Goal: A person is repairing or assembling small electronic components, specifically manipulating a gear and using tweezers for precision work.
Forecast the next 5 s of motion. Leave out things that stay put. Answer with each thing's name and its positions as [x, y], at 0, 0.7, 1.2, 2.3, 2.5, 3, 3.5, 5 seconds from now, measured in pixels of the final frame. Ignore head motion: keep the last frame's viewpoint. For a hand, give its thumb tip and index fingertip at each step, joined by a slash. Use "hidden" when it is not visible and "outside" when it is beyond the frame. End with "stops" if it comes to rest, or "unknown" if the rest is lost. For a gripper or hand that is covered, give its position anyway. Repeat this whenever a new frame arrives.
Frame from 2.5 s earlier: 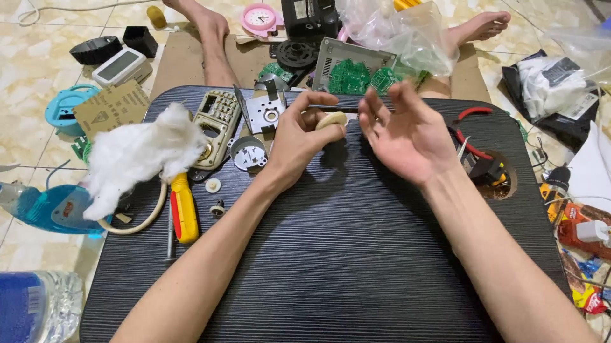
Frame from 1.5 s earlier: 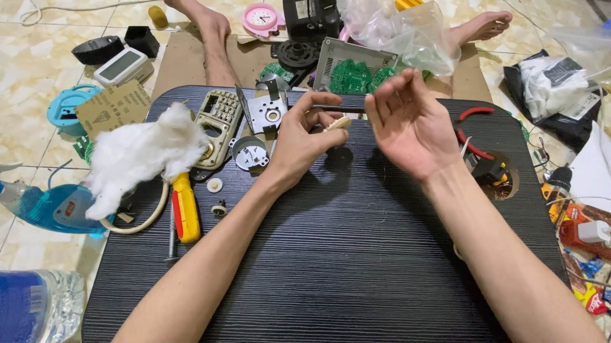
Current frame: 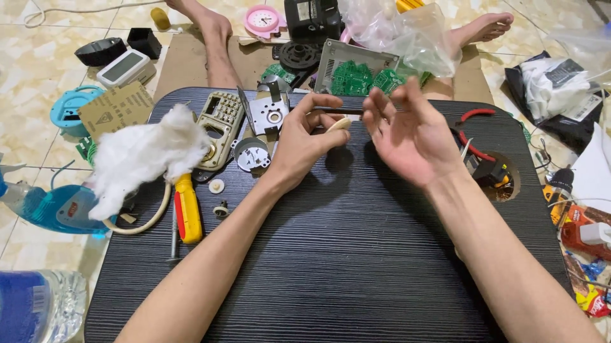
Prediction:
right hand: [416, 78]/[398, 90] [388, 91]/[373, 121] [369, 116]/[371, 111] [363, 100]/[371, 105] [404, 72]/[379, 80] [363, 111]/[373, 111] [394, 101]/[380, 110] [418, 99]/[382, 89]

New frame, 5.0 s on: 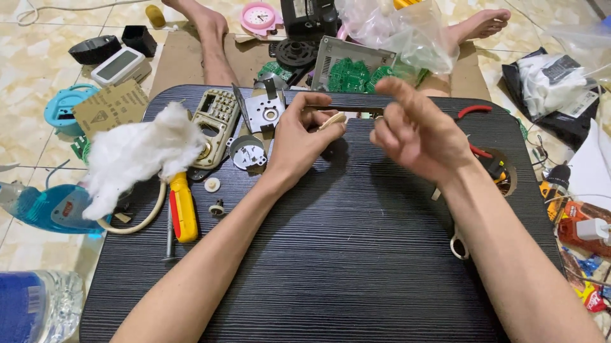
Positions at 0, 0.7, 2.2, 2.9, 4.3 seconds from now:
left hand: [340, 129]/[330, 102] [345, 137]/[339, 108] [344, 135]/[340, 111] [338, 136]/[332, 103] [339, 135]/[337, 102]
right hand: [416, 96]/[380, 86] [413, 52]/[396, 60] [367, 102]/[371, 88] [360, 140]/[352, 117] [410, 80]/[412, 55]

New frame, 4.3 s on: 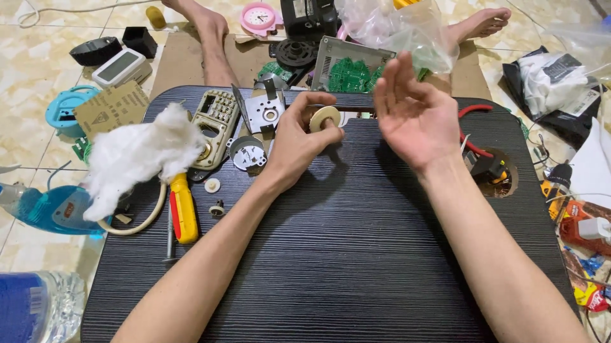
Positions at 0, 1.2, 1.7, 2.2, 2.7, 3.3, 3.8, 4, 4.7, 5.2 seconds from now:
cream plastic coil spool: [326, 119] [326, 117] [322, 114] [328, 116] [334, 110] [330, 105] [310, 79] [302, 73] [297, 100] [297, 103]
left hand: [338, 134]/[336, 101] [342, 124]/[335, 101] [321, 103]/[326, 93] [319, 98]/[331, 92] [330, 106]/[341, 95] [326, 100]/[332, 100] [296, 72]/[309, 77] [290, 71]/[303, 72] [293, 100]/[288, 100] [292, 103]/[293, 100]
right hand: [409, 79]/[411, 54] [384, 81]/[374, 84] [360, 122]/[355, 112] [338, 135]/[345, 116] [348, 124]/[356, 113] [393, 103]/[374, 112] [304, 185]/[311, 146] [305, 203]/[301, 198] [286, 247]/[280, 198] [247, 213]/[250, 205]

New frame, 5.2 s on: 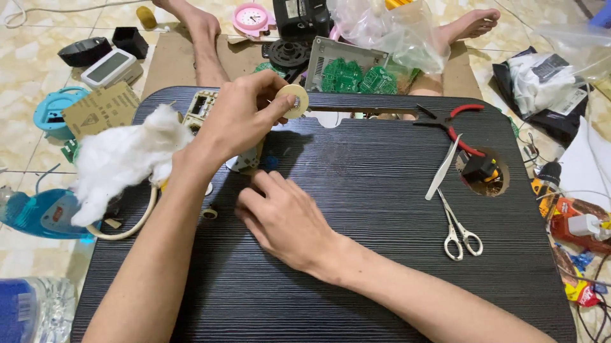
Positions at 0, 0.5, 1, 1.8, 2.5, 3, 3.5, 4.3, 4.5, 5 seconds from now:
cream plastic coil spool: [292, 101] [294, 98] [295, 101] [293, 90] [301, 119] [298, 148] [305, 162] stops
small round rotor with dark gear shaft: [209, 213] [209, 213] [209, 213] [209, 213] [209, 213] [209, 213] [309, 210] [271, 177] [262, 169] [238, 148]
bundle of fine copper wire: hidden hidden hidden hidden [385, 170] hidden hidden [379, 159] [378, 159] [370, 150]
left hand: [287, 101]/[289, 98] [289, 98]/[292, 93] [289, 100]/[291, 94] [291, 87]/[289, 71] [298, 116]/[305, 102] [293, 140]/[301, 133] [322, 212]/[299, 195] [257, 160]/[250, 155] [233, 149]/[241, 146] [363, 142]/[357, 95]
right hand: [243, 212]/[245, 204] [254, 221]/[248, 223] [340, 167]/[326, 165] [319, 175]/[315, 147] [381, 141]/[375, 141] [349, 178]/[345, 178] [368, 137]/[363, 142] [382, 117]/[373, 120] [380, 116]/[372, 118] [370, 109]/[373, 99]

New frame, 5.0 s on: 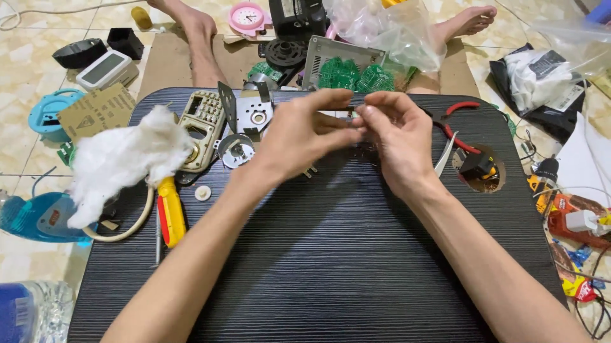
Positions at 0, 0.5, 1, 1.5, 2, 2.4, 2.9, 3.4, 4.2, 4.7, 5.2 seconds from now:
cream plastic coil spool: [307, 169] [307, 169] [307, 169] [307, 169] [307, 169] [307, 169] hidden hidden [296, 140] [294, 132] [315, 123]
bundle of fine copper wire: [366, 148] [349, 122] [334, 98] [333, 103] [344, 107] [328, 105] [356, 106] hidden hidden hidden hidden
left hand: [359, 140]/[352, 94] [369, 139]/[361, 102] [332, 89]/[336, 91] [309, 89]/[318, 87] [321, 105]/[331, 106] [308, 119]/[323, 90] [333, 118]/[334, 112] [310, 131]/[312, 122] [302, 146]/[296, 113] [311, 138]/[296, 105] [332, 127]/[310, 94]
right hand: [366, 108]/[369, 98] [381, 100]/[359, 91] [380, 107]/[369, 104] [394, 111]/[399, 102] [325, 144]/[317, 125] [337, 114]/[347, 132] [380, 113]/[377, 104] [361, 118]/[364, 108] [328, 152]/[312, 127] [339, 129]/[338, 114] [328, 133]/[315, 105]

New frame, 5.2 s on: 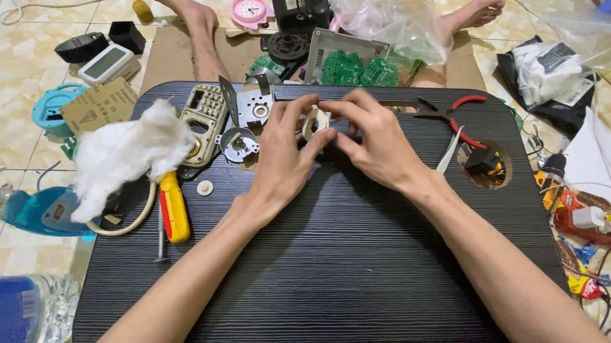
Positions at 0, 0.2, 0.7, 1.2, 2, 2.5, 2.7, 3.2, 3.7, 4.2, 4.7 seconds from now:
cream plastic coil spool: [316, 123] [318, 122] [322, 120] [317, 119] [321, 107] [331, 102] [334, 99] [324, 104] stops
left hand: [334, 127]/[313, 94] [337, 124]/[314, 91] [341, 126]/[313, 88] [338, 131]/[314, 90] [318, 102]/[314, 88] [327, 96]/[320, 95] [328, 98]/[319, 97] [323, 103]/[310, 94] [320, 97]/[315, 89] [328, 99]/[324, 99] [326, 98]/[325, 97]
right hand: [330, 133]/[317, 105] [342, 115]/[336, 115] [345, 110]/[336, 101] [356, 104]/[348, 116] [357, 126]/[349, 89] [357, 105]/[351, 121] [337, 125]/[334, 135] [388, 100]/[378, 105] [360, 114]/[360, 119] [335, 120]/[337, 119] [368, 109]/[360, 117]

